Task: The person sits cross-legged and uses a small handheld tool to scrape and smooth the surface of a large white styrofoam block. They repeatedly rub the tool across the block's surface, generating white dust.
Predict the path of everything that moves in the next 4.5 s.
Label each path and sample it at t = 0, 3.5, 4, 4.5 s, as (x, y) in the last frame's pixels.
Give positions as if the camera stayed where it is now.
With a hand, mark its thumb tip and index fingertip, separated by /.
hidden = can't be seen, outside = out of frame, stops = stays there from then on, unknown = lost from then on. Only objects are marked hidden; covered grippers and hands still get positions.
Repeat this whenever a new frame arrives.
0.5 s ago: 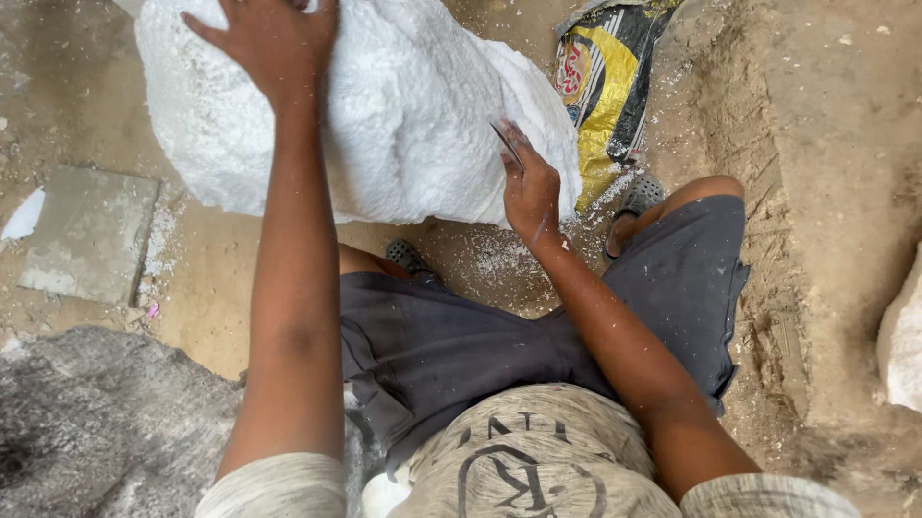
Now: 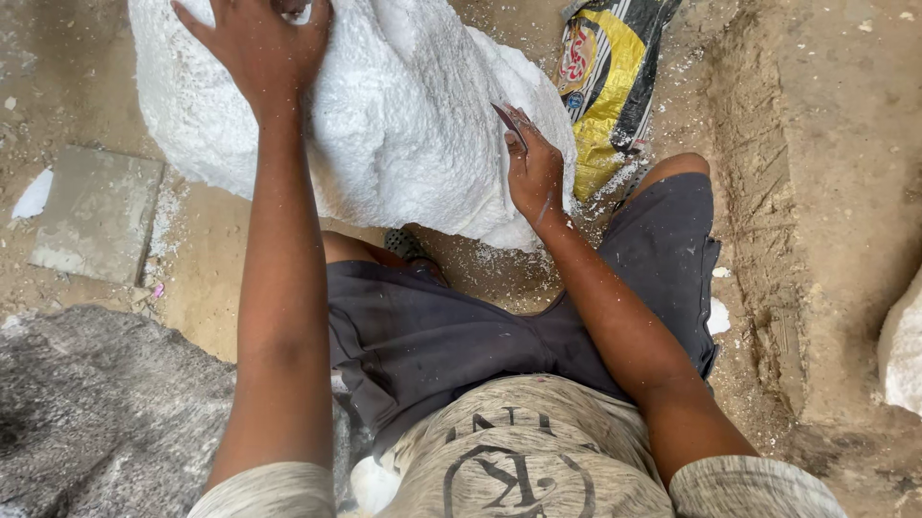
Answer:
round maroon sandpaper disc: (509, 125) (443, 59) (435, 64) (449, 52)
right hand: (509, 132)/(509, 108) (453, 100)/(442, 61) (448, 96)/(435, 61) (463, 83)/(451, 48)

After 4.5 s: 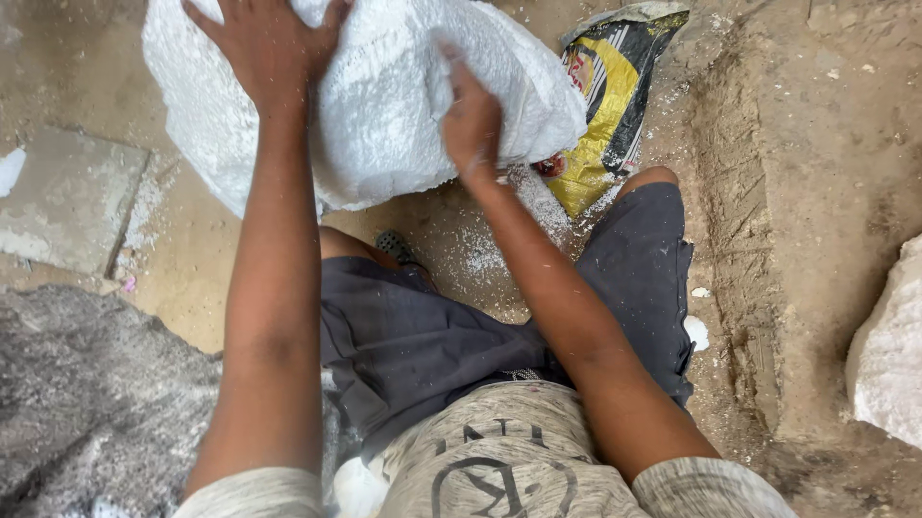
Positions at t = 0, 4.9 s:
round maroon sandpaper disc: (451, 65) (568, 125)
right hand: (463, 96)/(453, 62) (574, 119)/(570, 111)

